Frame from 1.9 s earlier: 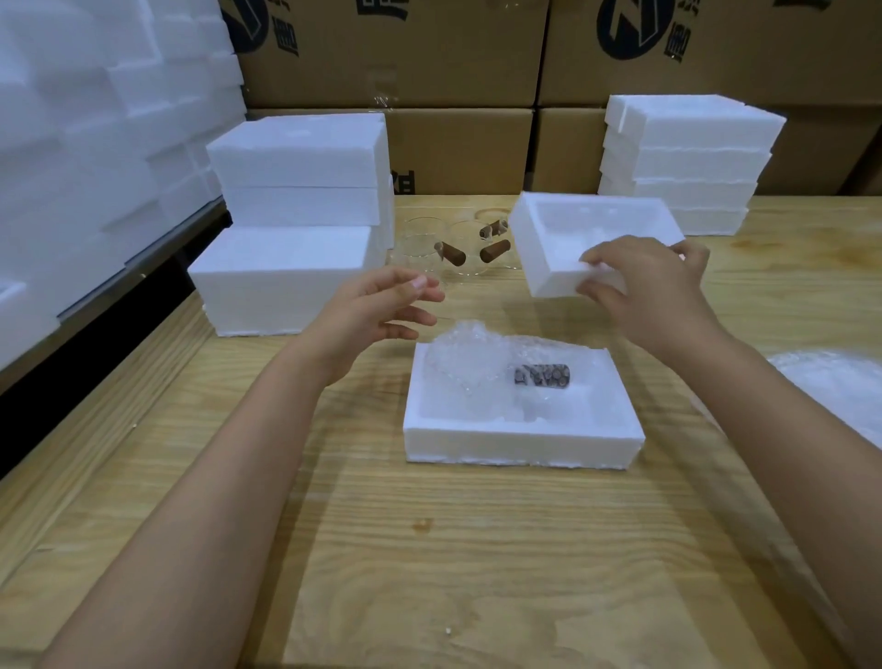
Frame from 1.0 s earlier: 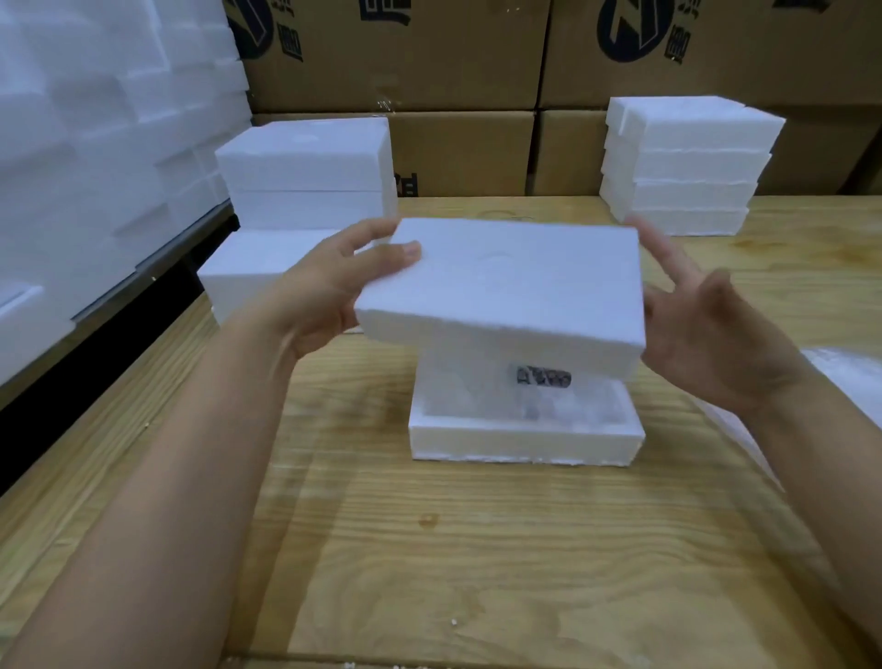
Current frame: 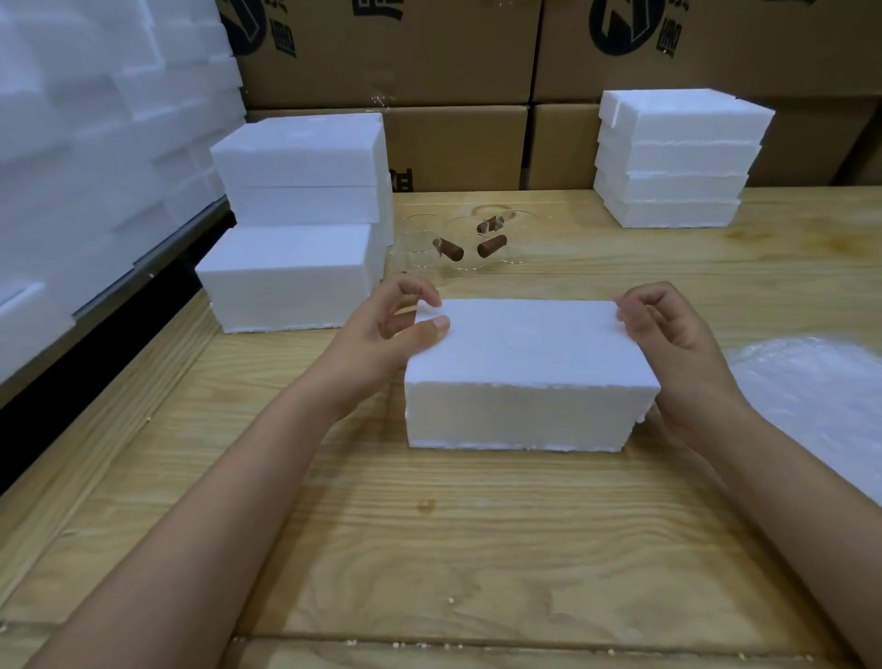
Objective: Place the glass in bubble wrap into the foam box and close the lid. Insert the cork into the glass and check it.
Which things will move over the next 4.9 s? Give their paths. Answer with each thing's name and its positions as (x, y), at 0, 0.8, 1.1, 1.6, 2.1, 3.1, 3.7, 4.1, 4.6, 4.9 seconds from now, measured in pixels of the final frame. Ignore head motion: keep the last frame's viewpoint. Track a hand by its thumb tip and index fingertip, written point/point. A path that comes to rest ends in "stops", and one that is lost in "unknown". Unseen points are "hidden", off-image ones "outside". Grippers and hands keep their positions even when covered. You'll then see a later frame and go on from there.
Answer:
white foam box lid: (529, 353) (523, 337) (521, 304) (516, 313) (284, 173) (264, 186) stops
white foam box base: (518, 433) (523, 410) (520, 366) (513, 375) (293, 243) (272, 247) stops
clear glass cup with brown wooden handle: (411, 257) (411, 257) (411, 257) (411, 257) (411, 257) (411, 257) (411, 257) (411, 257) (415, 257) (428, 265)
left hand: (447, 319)/(441, 309) (438, 433)/(437, 303) (432, 375)/(438, 285) (419, 386)/(429, 278) (174, 151)/(198, 138) (176, 165)/(137, 131) (441, 324)/(447, 318) (441, 313)/(444, 312) stops
right hand: (630, 289)/(626, 313) (596, 423)/(603, 295) (607, 364)/(605, 276) (598, 374)/(598, 279) (363, 236)/(382, 115) (335, 199)/(386, 148) (531, 300)/(525, 300) (428, 275)/(421, 235) (406, 270)/(418, 239) (413, 270)/(436, 246)

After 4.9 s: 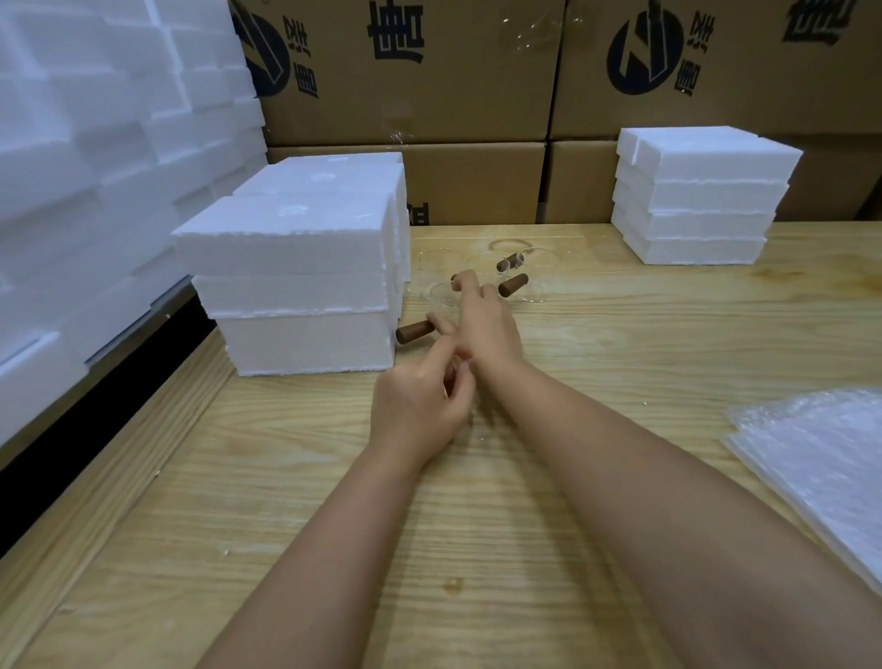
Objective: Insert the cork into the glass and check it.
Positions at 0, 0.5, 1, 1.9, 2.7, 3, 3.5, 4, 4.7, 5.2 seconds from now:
clear glass cup with brown wooden handle: (449, 308) (525, 334) (520, 349) (539, 390) (515, 372) (514, 372) (538, 388) (530, 373) (515, 358) (541, 358)
left hand: (463, 364)/(464, 357) (498, 352)/(463, 319) (559, 387)/(518, 332) (546, 413)/(540, 342) (526, 404)/(506, 334) (543, 404)/(507, 329) (537, 407)/(533, 337) (526, 405)/(518, 334) (547, 396)/(509, 328) (572, 418)/(514, 290)
right hand: (433, 311)/(456, 286) (542, 320)/(522, 324) (619, 330)/(563, 342) (545, 341)/(576, 366) (507, 410)/(542, 357) (537, 372)/(545, 362) (542, 340)/(569, 374) (497, 404)/(561, 355) (568, 356)/(580, 345) (606, 328)/(594, 353)

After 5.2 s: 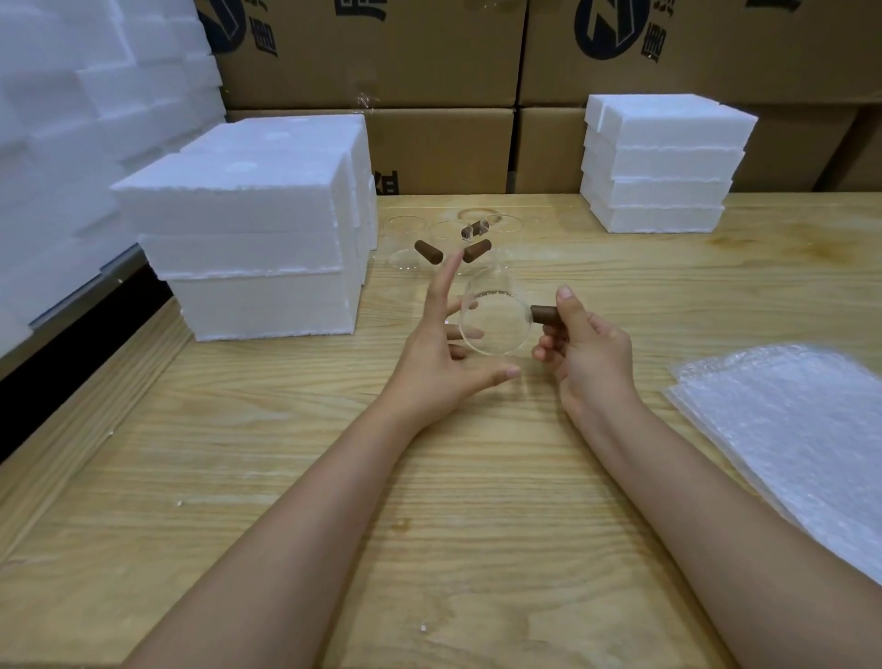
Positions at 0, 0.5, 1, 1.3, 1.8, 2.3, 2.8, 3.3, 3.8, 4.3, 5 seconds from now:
clear glass cup with brown wooden handle: (493, 316) (489, 324) (499, 333) (483, 314) (475, 315) (498, 334) (490, 318) (489, 322) (505, 329) (488, 315) (483, 298)
left hand: (521, 372)/(462, 246) (521, 362)/(494, 275) (509, 369)/(500, 286) (510, 354)/(482, 277) (504, 352)/(472, 272) (523, 369)/(506, 286) (510, 354)/(487, 287) (521, 357)/(493, 280) (510, 368)/(496, 288) (519, 351)/(490, 274) (444, 273)/(446, 274)
right hand: (556, 287)/(544, 311) (519, 287)/(516, 300) (463, 319)/(517, 307) (456, 345)/(499, 296) (496, 312)/(498, 296) (507, 291)/(528, 321) (460, 343)/(501, 305) (529, 292)/(508, 313) (468, 319)/(516, 309) (473, 313)/(537, 264) (552, 283)/(553, 288)

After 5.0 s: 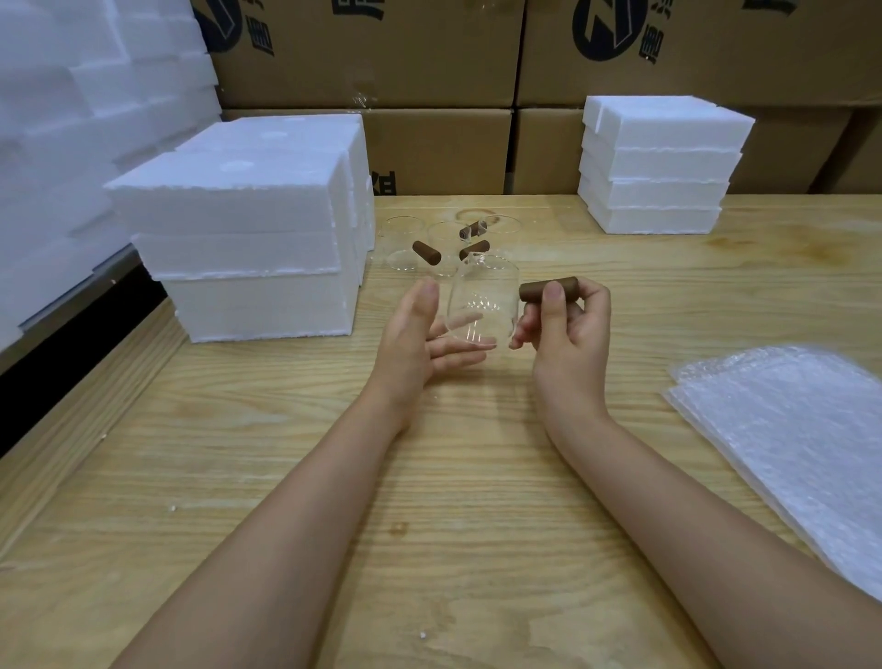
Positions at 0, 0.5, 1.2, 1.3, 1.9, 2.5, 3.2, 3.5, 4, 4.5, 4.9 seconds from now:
clear glass cup with brown wooden handle: (482, 299) (477, 291) (475, 281) (472, 280) (493, 286) (492, 282) (507, 275) (501, 280) (496, 284) (497, 286) (489, 290)
left hand: (443, 274)/(445, 275) (450, 302)/(461, 282) (462, 300)/(458, 256) (459, 305)/(455, 257) (490, 306)/(465, 256) (486, 310)/(459, 250) (484, 309)/(465, 288) (483, 311)/(481, 278) (485, 316)/(463, 277) (444, 288)/(463, 277) (457, 298)/(477, 296)
right hand: (552, 284)/(553, 290) (466, 314)/(519, 303) (505, 298)/(487, 301) (502, 297)/(488, 296) (489, 298)/(524, 277) (524, 289)/(509, 271) (531, 280)/(507, 278) (542, 281)/(497, 278) (502, 290)/(527, 268) (525, 282)/(506, 271) (521, 288)/(509, 267)

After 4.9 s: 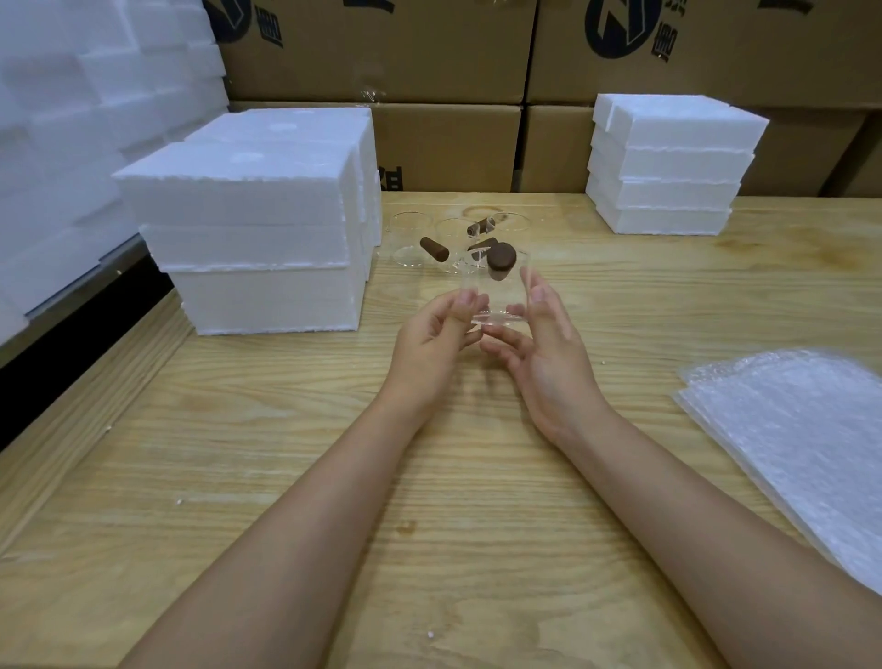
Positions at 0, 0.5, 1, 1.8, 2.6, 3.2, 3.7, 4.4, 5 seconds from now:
clear glass cup with brown wooden handle: (499, 287) (496, 286) (480, 293) (489, 312) (492, 317) (458, 333) (479, 323) (463, 302) (455, 315)
left hand: (466, 295)/(486, 293) (487, 301)/(473, 284) (480, 296)/(486, 304) (500, 316)/(490, 299) (492, 325)/(485, 302) (446, 290)/(478, 310) (467, 287)/(501, 301) (498, 353)/(469, 272) (466, 310)/(482, 306)
right hand: (531, 285)/(519, 264) (516, 290)/(519, 281) (512, 291)/(486, 287) (545, 282)/(547, 304) (528, 284)/(545, 299) (475, 315)/(476, 270) (492, 297)/(492, 288) (554, 282)/(512, 301) (511, 279)/(471, 264)

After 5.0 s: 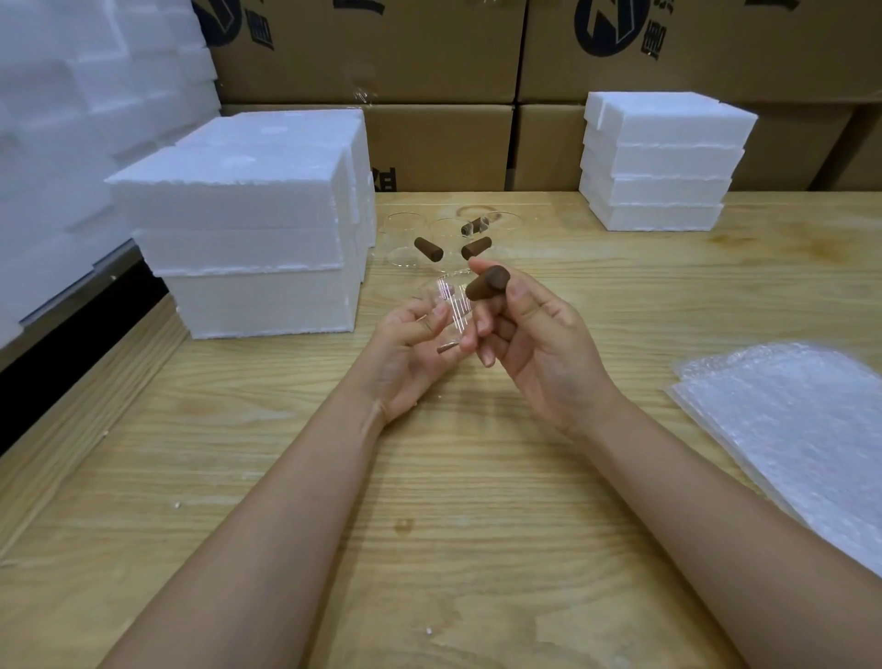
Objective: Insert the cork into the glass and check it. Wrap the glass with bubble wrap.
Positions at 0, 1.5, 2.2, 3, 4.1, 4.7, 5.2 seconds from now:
clear glass cup with brown wooden handle: (449, 314) (481, 310) (480, 313) (470, 314) (461, 328) (442, 320) (439, 319)
left hand: (460, 310)/(476, 305) (512, 346)/(473, 270) (505, 347)/(471, 277) (510, 346)/(457, 285) (497, 353)/(452, 309) (463, 338)/(406, 273) (471, 315)/(412, 262)
right hand: (504, 279)/(463, 264) (524, 294)/(529, 287) (520, 297)/(532, 289) (516, 289)/(537, 285) (503, 316)/(514, 317) (715, 321)/(753, 356) unknown

